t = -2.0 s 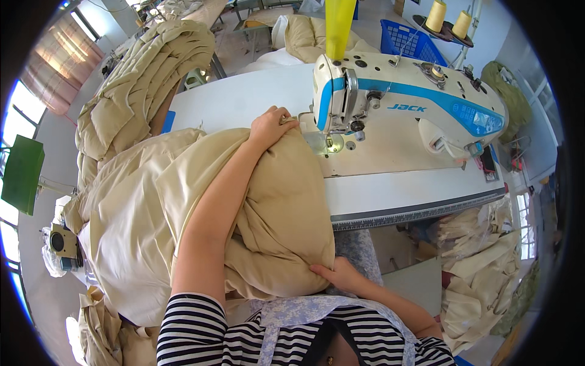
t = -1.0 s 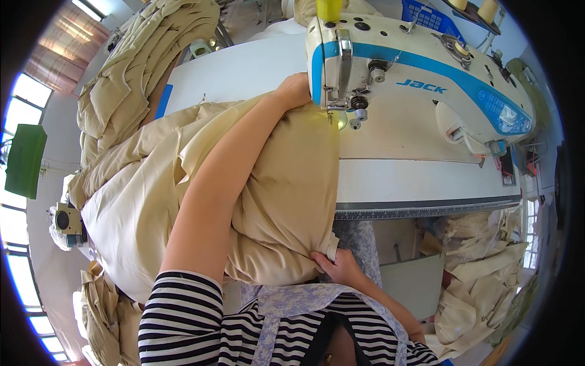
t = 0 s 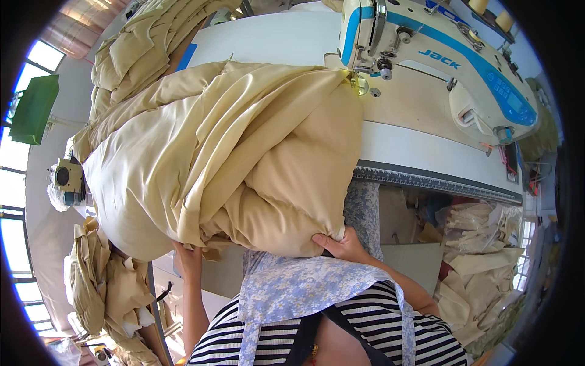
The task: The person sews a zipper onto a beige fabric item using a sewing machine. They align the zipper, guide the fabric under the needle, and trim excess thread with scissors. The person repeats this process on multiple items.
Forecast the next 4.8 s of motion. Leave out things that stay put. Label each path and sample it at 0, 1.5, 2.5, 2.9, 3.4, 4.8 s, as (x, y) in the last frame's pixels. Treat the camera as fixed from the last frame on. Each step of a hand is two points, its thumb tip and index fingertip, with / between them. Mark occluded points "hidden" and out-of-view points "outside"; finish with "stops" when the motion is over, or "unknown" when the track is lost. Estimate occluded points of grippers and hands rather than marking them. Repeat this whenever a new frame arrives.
beige padded jacket: (224, 160) (223, 132) (225, 128) (225, 128) (225, 128) (237, 127)
beige zipper: hidden (361, 170) (339, 156) (339, 154) (324, 161) (340, 154)
left hand: (194, 241)/(174, 230) (334, 136)/(341, 139) (336, 143)/(338, 140) (337, 143)/(335, 144) (334, 78)/(331, 79) (347, 91)/(343, 88)
right hand: (313, 238)/(308, 232) (350, 176)/(329, 191) (330, 164)/(339, 154) (329, 162)/(336, 153) (307, 244)/(301, 227) (329, 204)/(332, 211)

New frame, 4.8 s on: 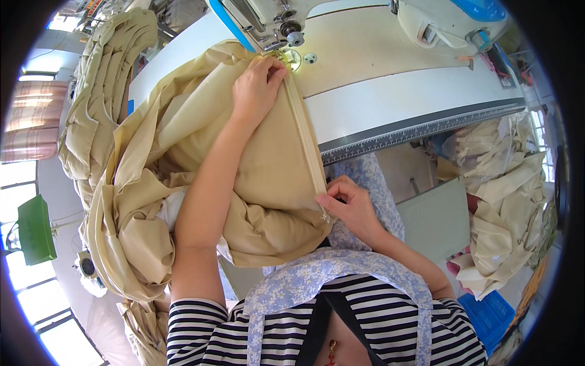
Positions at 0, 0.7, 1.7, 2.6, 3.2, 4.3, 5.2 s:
beige padded jacket: (197, 165) (193, 161) (204, 163) (196, 163) (197, 157) (205, 153) (198, 156)
beige zipper: (306, 142) (307, 139) (308, 141) (318, 136) (321, 134) (324, 143) (322, 136)
left hand: (284, 71)/(278, 71) (292, 80)/(291, 72) (303, 112)/(290, 86) (307, 121)/(296, 91) (307, 113)/(295, 84) (308, 107)/(296, 79) (309, 112)/(296, 79)
right hand: (317, 198)/(324, 201) (318, 198)/(324, 197) (319, 201)/(327, 202) (298, 60)/(311, 62) (306, 60)/(311, 53) (304, 60)/(310, 52) (304, 56)/(306, 42)

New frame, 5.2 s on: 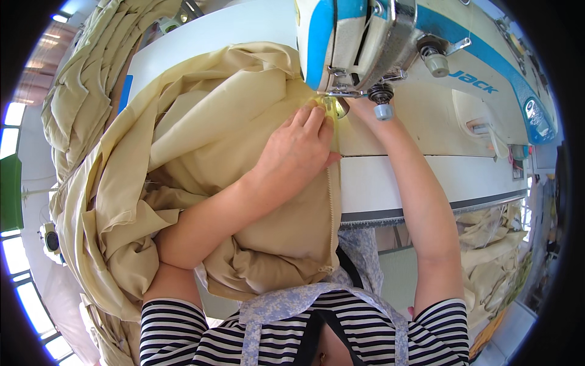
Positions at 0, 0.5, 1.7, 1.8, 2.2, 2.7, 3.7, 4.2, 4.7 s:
beige padded jacket: (192, 169) (194, 169) (202, 186) (189, 197) (180, 205) (138, 164) (182, 165) (191, 153) (184, 152)
beige zipper: (334, 183) (335, 186) (335, 176) (335, 176) (335, 176) (322, 190) (303, 206) (332, 183) (334, 180)
left hand: (330, 158)/(329, 119) (330, 155)/(328, 118) (166, 289)/(163, 281) (159, 289)/(154, 279) (138, 286)/(139, 280) (52, 96)/(54, 77) (279, 157)/(307, 132) (303, 178)/(319, 170) (311, 179)/(325, 165)
right hand: (336, 86)/(343, 71) (337, 84)/(344, 73) (324, 238)/(327, 223) (310, 243)/(304, 238) (314, 256)/(304, 243) (311, 249)/(317, 246) (328, 219)/(322, 206) (327, 230)/(322, 224) (331, 231)/(328, 225)

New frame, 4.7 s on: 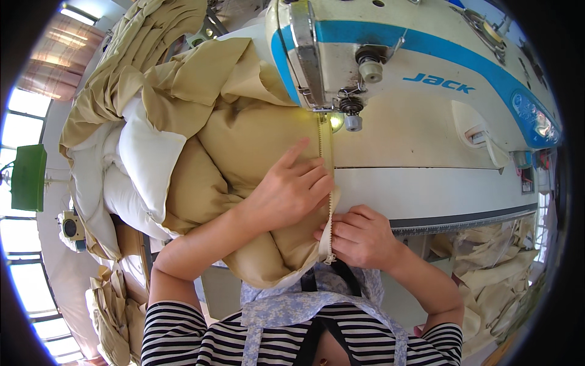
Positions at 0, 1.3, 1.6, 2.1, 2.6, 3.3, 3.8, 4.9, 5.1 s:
beige padded jacket: (201, 160) (202, 151) (195, 146) (175, 144) (173, 160) (180, 169) (185, 173) stops
beige zipper: (330, 192) (326, 190) (320, 179) (290, 225) (290, 225) (318, 227) (331, 227) (331, 189) (329, 187)
left hand: (314, 192)/(326, 179) (312, 188)/(318, 177) (310, 167)/(312, 159) (244, 139)/(246, 126) (244, 159)/(236, 147) (301, 218)/(316, 196) (304, 214)/(319, 198) (321, 187)/(322, 181) (317, 185)/(319, 179)
right hand: (330, 242)/(326, 235) (326, 242)/(322, 233) (323, 219)/(320, 209) (312, 209)/(297, 177) (214, 287)/(234, 275) (314, 223)/(296, 224) (327, 291)/(337, 296) (327, 241)/(337, 205) (323, 241)/(331, 208)

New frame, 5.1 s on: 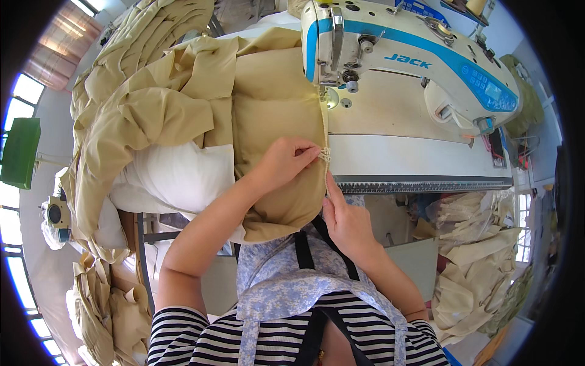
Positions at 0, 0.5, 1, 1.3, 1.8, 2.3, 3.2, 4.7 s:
beige padded jacket: (201, 137) (200, 138) (201, 141) (198, 138) (199, 134) (198, 136) (204, 125) (220, 120)
beige zipper: (326, 156) (323, 153) (325, 149) (324, 144) (325, 144) (325, 144) (324, 150) (322, 159)
left hand: (317, 152)/(316, 151) (315, 153)/(314, 148) (316, 152)/(312, 149) (313, 138)/(309, 136) (307, 88)/(305, 86) (312, 164)/(312, 158) (319, 136)/(325, 114) (320, 146)/(322, 118)
right hand: (322, 203)/(329, 172) (322, 203)/(326, 173) (322, 205)/(325, 177) (323, 206)/(326, 177) (325, 208)/(326, 178) (325, 207)/(326, 177) (329, 220)/(324, 184) (533, 116)/(530, 114)

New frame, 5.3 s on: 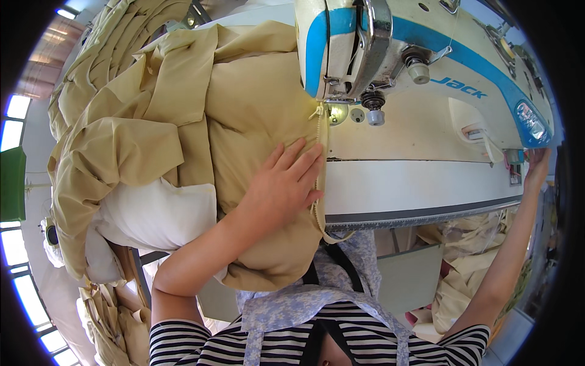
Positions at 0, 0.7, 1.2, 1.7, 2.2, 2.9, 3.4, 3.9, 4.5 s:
beige padded jacket: (187, 156) (186, 164) (198, 158) (204, 145) (171, 165) (168, 171) (166, 169) (171, 172) (170, 174)
beige zipper: (322, 178) (322, 178) (311, 185) (309, 181) (279, 185) (282, 186) (283, 190) (302, 184) (289, 163)
pink thread snips: (509, 164) (509, 164) (509, 164) (509, 164) (470, 171) (351, 190) (315, 154) (383, 156) (383, 156)
left hand: (313, 194)/(321, 156) (309, 189)/(322, 163) (303, 156)/(308, 141) (303, 156)/(305, 130) (275, 180)/(269, 156) (279, 162)/(282, 161) (282, 169)/(285, 163) (304, 187)/(287, 177) (281, 173)/(288, 150)
right hand: (546, 149)/(540, 139) (309, 249)/(318, 244) (293, 259)/(309, 253) (444, 187)/(442, 188) (500, 154)/(502, 153) (346, 194)/(355, 178) (321, 162)/(327, 152) (316, 191)/(328, 191) (298, 187)/(306, 189)

